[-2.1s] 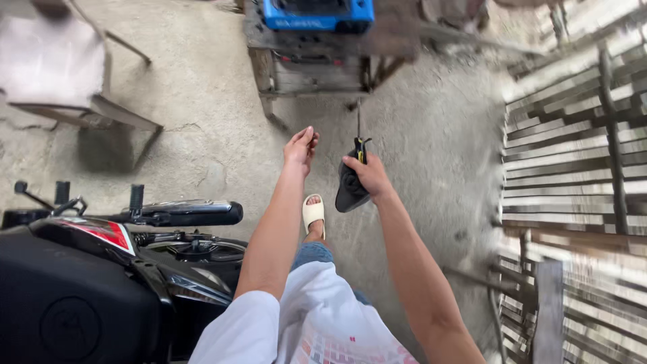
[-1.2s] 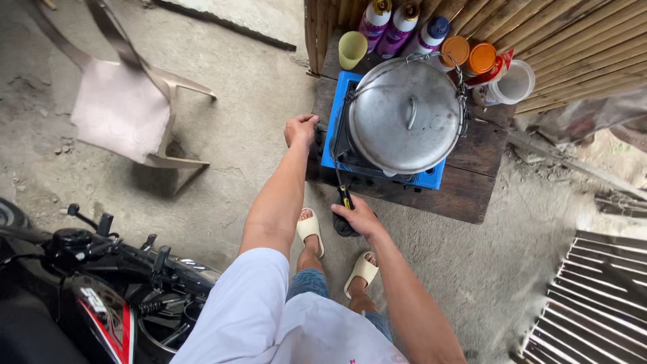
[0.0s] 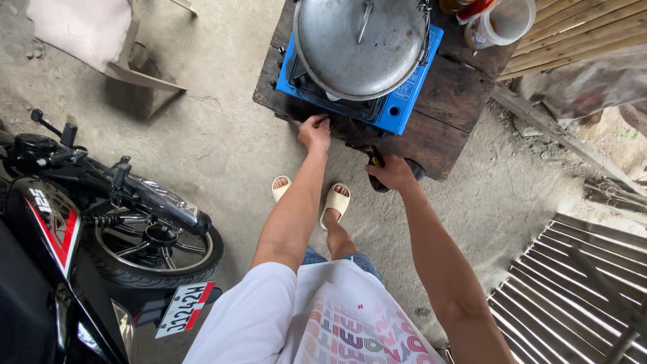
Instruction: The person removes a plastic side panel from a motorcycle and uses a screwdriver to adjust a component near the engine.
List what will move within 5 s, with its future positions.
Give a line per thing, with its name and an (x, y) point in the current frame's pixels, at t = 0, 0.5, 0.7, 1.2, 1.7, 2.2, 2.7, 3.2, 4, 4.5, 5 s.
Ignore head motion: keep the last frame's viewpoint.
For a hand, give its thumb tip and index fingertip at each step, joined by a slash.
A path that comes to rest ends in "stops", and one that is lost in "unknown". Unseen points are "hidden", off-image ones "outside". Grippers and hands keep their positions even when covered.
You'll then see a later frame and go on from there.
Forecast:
black and yellow screwdriver: (368, 152) (365, 156) (368, 156) (420, 125) (414, 136) (244, 253) outside outside outside outside outside
dark grey and purple cloth: (392, 176) (386, 182) (388, 181) (395, 155) (395, 158) (231, 270) outside outside outside outside outside
left hand: (327, 120)/(326, 117) (312, 124)/(311, 121) (312, 127)/(310, 124) (317, 143)/(321, 145) (278, 185)/(283, 187) (200, 278)/(208, 268) outside outside outside outside outside
right hand: (367, 169)/(378, 161) (363, 171)/(373, 163) (368, 173)/(378, 164) (408, 133)/(416, 127) (403, 140)/(412, 129) (233, 262)/(232, 246) outside outside outside outside outside

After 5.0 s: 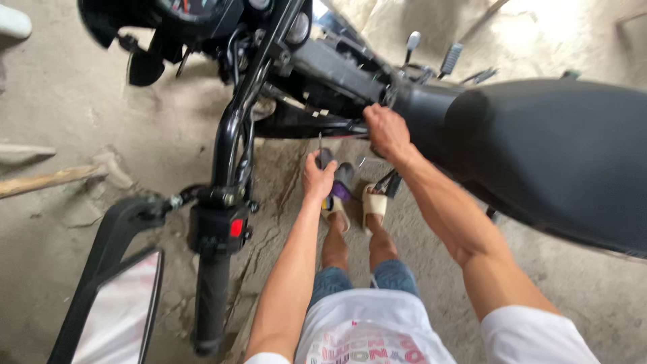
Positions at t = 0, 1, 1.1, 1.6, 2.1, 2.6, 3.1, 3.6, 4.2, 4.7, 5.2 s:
black and yellow screwdriver: (322, 168) (356, 157) (360, 154) (372, 157) (400, 175) (422, 155) (410, 167) (420, 165) (465, 220) (502, 239) (582, 285)
dark grey and purple cloth: (339, 178) (368, 169) (372, 168) (391, 165) (404, 183) (409, 150) (398, 161) (397, 156) (425, 206) (462, 227) (524, 266)
left hand: (336, 163)/(321, 154) (369, 152)/(351, 127) (373, 149)/(357, 122) (388, 144)/(378, 135) (415, 164)/(411, 161) (415, 151)/(415, 130) (403, 165)/(407, 148) (390, 146)/(375, 129) (454, 188)/(464, 171) (494, 192)/(493, 193) (556, 255)/(551, 247)
right hand: (373, 124)/(369, 118) (419, 157)/(423, 156) (441, 170)/(446, 167) (462, 186)/(463, 181) (398, 197)/(405, 189) (410, 163)/(418, 158) (403, 164)/(400, 167) (411, 162)/(409, 160) (455, 211)/(450, 213) (494, 230)/(487, 233) (593, 272)/(575, 276)

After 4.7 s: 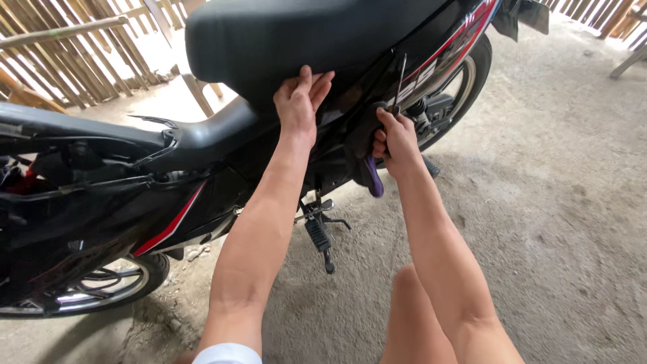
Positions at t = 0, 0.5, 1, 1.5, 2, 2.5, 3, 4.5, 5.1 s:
black and yellow screwdriver: (395, 105) (467, 2) outside (509, 4) (424, 56) (421, 52) (412, 79) (405, 80) (408, 76)
dark grey and purple cloth: (364, 148) (411, 59) (465, 9) outside outside outside (374, 118) (399, 106) (378, 107)
black motorcycle seat: (303, 42) (303, 42) (303, 42) outside outside outside outside stops
left hand: (304, 66)/(315, 76) (404, 16)/(405, 34) outside outside outside outside (360, 78)/(362, 103) (408, 75)/(397, 89) (371, 70)/(371, 95)
right hand: (380, 109)/(382, 119) outside/(448, 5) outside (494, 4)/(497, 18) (422, 50)/(417, 80) (425, 47)/(413, 76) (405, 74)/(417, 106) (415, 80)/(420, 98) (413, 72)/(408, 95)

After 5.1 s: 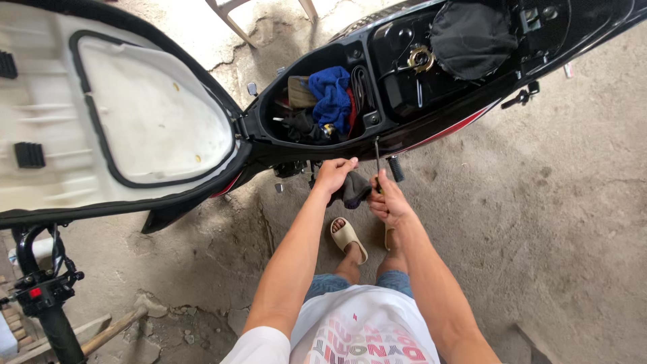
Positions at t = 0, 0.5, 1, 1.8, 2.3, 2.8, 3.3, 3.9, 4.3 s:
dark grey and purple cloth: (352, 190) (353, 193) (372, 185) stops
left hand: (356, 162)/(355, 168) (355, 167)/(353, 170) (377, 161)/(369, 164) (377, 165)/(368, 169) (385, 165)/(376, 164) (386, 167)/(374, 168) (380, 172)/(369, 170) (381, 167)/(374, 164) (382, 168)/(371, 169)
right hand: (380, 174)/(373, 185) (377, 173)/(375, 178) (385, 178)/(378, 181) (386, 182)/(387, 187) (390, 180)/(387, 177) (387, 184)/(385, 182) (377, 192)/(373, 184) (390, 176)/(378, 181) (382, 184)/(385, 180)

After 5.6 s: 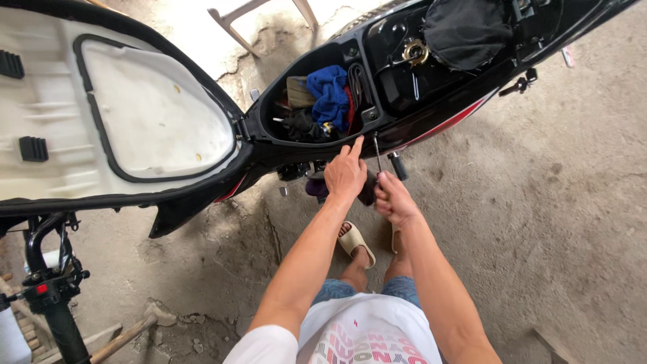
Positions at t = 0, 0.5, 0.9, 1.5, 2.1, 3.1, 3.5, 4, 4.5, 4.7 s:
black and yellow screwdriver: (380, 170) (380, 170) (380, 175) (377, 169) (396, 170) (366, 191) (360, 184) (384, 166) stops
dark grey and purple cloth: (362, 189) (361, 193) (360, 197) (358, 190) (374, 188) (375, 204) (382, 210) (377, 199) (375, 202) (372, 202)
left hand: (360, 161)/(360, 136) (358, 169)/(360, 138) (358, 174)/(361, 140) (351, 158)/(357, 170) (364, 179)/(363, 175) (366, 184)/(371, 180) (368, 183)/(368, 193) (363, 168)/(358, 139) (361, 174)/(356, 138) (358, 174)/(356, 137)
right hand: (379, 178)/(376, 182) (383, 176)/(377, 182) (375, 171)/(374, 181) (379, 185)/(372, 181) (385, 187)/(385, 182) (374, 206)/(382, 189) (401, 196)/(413, 196) (387, 181)/(380, 181) (388, 180)/(379, 182) (387, 179)/(374, 185)

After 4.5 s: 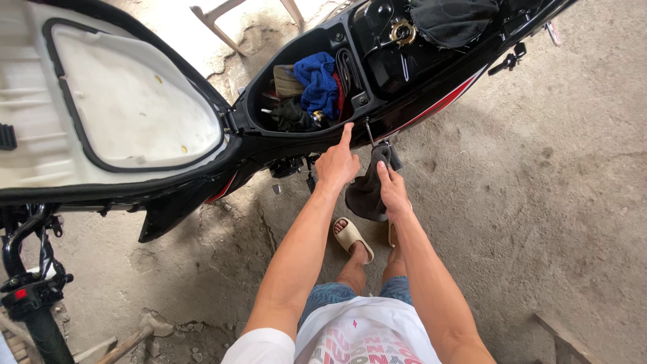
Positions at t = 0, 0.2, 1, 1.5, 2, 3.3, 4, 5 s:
dark grey and purple cloth: (370, 187) (366, 186) (361, 193) (372, 164) (395, 162) (375, 165) (378, 162) (378, 148)
left hand: (354, 157)/(347, 120) (350, 157)/(347, 120) (375, 149)/(368, 154) (386, 162)/(370, 165) (356, 144)/(348, 120) (381, 157)/(370, 152) (375, 153)/(366, 153) (374, 155)/(373, 152)
right hand: (382, 163)/(373, 167) (381, 162)/(368, 169) (379, 174)/(362, 175) (369, 179)/(370, 176) (376, 171)/(391, 161) (367, 189)/(384, 177) (364, 183)/(367, 186) (380, 179)/(393, 169)

